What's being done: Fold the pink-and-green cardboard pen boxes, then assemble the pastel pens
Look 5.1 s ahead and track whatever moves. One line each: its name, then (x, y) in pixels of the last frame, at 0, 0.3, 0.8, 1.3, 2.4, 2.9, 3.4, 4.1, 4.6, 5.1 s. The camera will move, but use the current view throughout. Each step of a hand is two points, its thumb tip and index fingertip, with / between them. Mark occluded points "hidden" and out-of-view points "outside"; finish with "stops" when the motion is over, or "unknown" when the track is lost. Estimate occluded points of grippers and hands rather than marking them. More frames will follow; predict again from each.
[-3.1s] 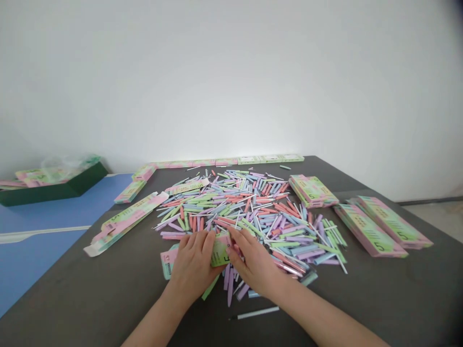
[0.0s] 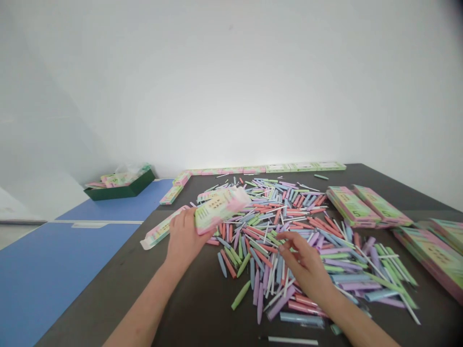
pink-and-green cardboard pen box: (217, 209) (270, 231) (276, 237) (249, 264) (244, 259) (243, 263) (239, 263) (238, 265) stops
left hand: (211, 228)/(198, 210) (256, 252)/(239, 225) (261, 267)/(236, 226) (266, 279)/(246, 240) (259, 274)/(262, 247) (263, 282)/(263, 258) (259, 274)/(259, 241) (264, 276)/(262, 243) (259, 270)/(261, 241) (261, 273)/(261, 244)
right hand: (282, 247)/(277, 240) (288, 250)/(281, 241) (293, 236)/(293, 246) (272, 248)/(265, 258) (271, 268)/(264, 256) (266, 267)/(259, 257) (270, 262)/(258, 245) (269, 267)/(259, 242) (261, 280)/(266, 239) (263, 274)/(258, 241)

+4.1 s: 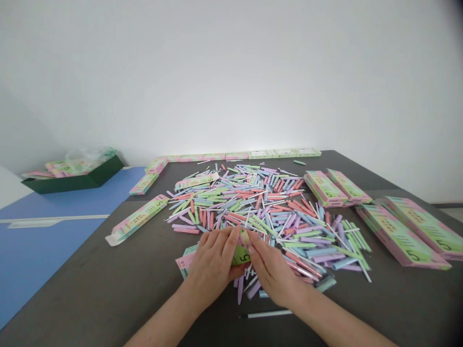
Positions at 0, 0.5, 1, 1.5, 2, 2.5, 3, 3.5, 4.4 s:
pink-and-green cardboard pen box: (216, 254) (213, 253) (212, 253) (191, 233) (154, 249) (148, 247) (134, 231) hidden hidden
pink-and-green cardboard pen box: (139, 218) (139, 218) (139, 218) (139, 218) (139, 218) (141, 216) (97, 210) (100, 210) (141, 205)
left hand: (244, 260)/(242, 229) (240, 255)/(241, 227) (241, 258)/(241, 230) (228, 261)/(243, 234) (133, 222)/(124, 206) (139, 229)/(126, 222) (111, 224)/(89, 224) (112, 223)/(91, 224) (141, 227)/(125, 214)
right hand: (248, 251)/(239, 228) (241, 265)/(246, 225) (243, 259)/(239, 227) (228, 234)/(230, 229) (168, 258)/(169, 261) (158, 259)/(160, 258) (134, 237)/(137, 238) unknown

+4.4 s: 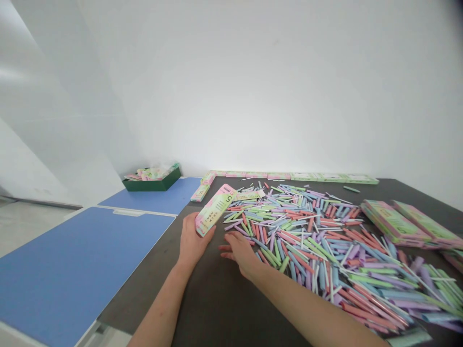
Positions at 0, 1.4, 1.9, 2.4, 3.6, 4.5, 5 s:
pink-and-green cardboard pen box: (215, 209) (279, 227) (272, 255) (273, 259) (264, 251) (260, 252) (260, 252)
left hand: (211, 227)/(202, 215) (259, 243)/(243, 218) (271, 260)/(260, 233) (269, 260)/(262, 236) (271, 257)/(265, 252) (270, 260)/(269, 249) (271, 261)/(270, 246)
right hand: (224, 233)/(224, 235) (301, 234)/(301, 229) (287, 277)/(276, 254) (289, 272)/(276, 255) (286, 268)/(281, 251) (284, 271)/(276, 252) (285, 271)/(276, 253)

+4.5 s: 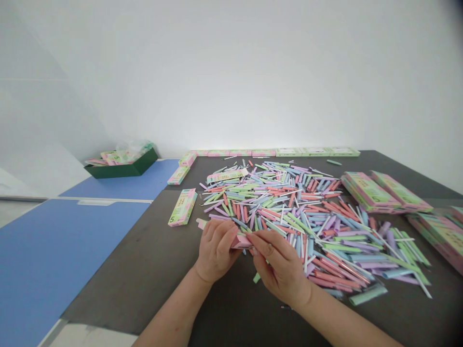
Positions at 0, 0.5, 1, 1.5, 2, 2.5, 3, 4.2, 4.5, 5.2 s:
pink-and-green cardboard pen box: (231, 236) (231, 236) (228, 235) (216, 227) (205, 200) (184, 206) (177, 204) stops
pink-and-green cardboard pen box: (227, 175) (227, 175) (227, 175) (227, 175) (227, 175) (227, 175) (227, 175) (225, 179) (229, 183) (281, 227)
left hand: (244, 241)/(241, 232) (245, 242)/(242, 229) (245, 242)/(242, 225) (241, 236)/(250, 221) (191, 213)/(172, 198) (182, 222)/(176, 208) (166, 209)/(165, 204) (178, 217)/(166, 207) (181, 215)/(163, 204) (290, 252)/(280, 206)
right hand: (257, 252)/(246, 235) (258, 252)/(246, 236) (251, 255)/(242, 231) (248, 241)/(247, 231) (221, 215)/(221, 213) (189, 218)/(189, 217) (176, 216)/(172, 222) (237, 181)/(236, 176) (249, 182)/(242, 175) (307, 226)/(292, 207)

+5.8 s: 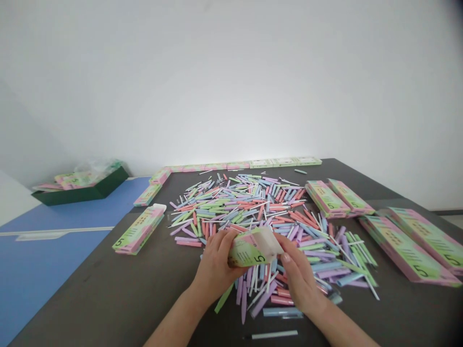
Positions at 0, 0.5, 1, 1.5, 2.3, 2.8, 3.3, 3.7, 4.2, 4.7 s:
pink-and-green cardboard pen box: (246, 249) (243, 252) (246, 250) (248, 240) (245, 241) (237, 257) (232, 264) (227, 264) (225, 267) (223, 265)
left hand: (244, 263)/(240, 235) (247, 269)/(239, 234) (250, 273)/(238, 237) (242, 264)/(220, 221) (242, 260)/(230, 230) (254, 277)/(247, 238) (247, 279)/(252, 252) (250, 276)/(250, 251) (254, 273)/(251, 243) (247, 264)/(249, 242)
right hand: (279, 254)/(267, 236) (270, 252)/(262, 238) (268, 248)/(262, 248) (279, 239)/(276, 241) (274, 246)/(268, 247) (261, 260)/(252, 263) (265, 263)/(250, 253) (257, 265)/(247, 241) (257, 265)/(250, 238) (251, 281)/(255, 241)

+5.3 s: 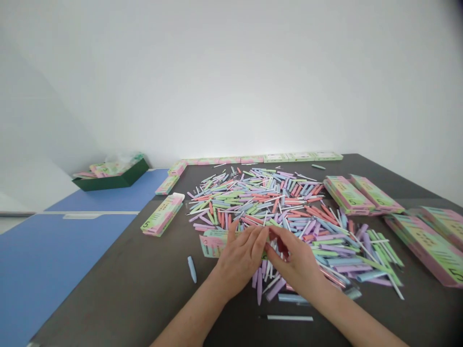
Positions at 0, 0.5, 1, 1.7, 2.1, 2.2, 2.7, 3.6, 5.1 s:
pink-and-green cardboard pen box: (231, 244) (195, 258) (159, 271) (144, 276) stops
pastel blue pen barrel: (192, 269) (192, 269) (192, 269) hidden hidden hidden (260, 242) hidden (235, 252)
white pen refill with dark tip: (287, 318) (287, 318) (287, 318) (287, 318) (287, 318) (287, 318) (287, 318) hidden (305, 323)
pastel purple pen barrel: hidden hidden hidden hidden hidden hidden (279, 289) (279, 289) (279, 256)
left hand: (260, 249)/(269, 231) (282, 307)/(292, 300) outside outside (235, 248)/(245, 247) (235, 238)/(245, 238) (251, 241)/(255, 231) (256, 237)/(260, 225) (292, 329)/(292, 328)

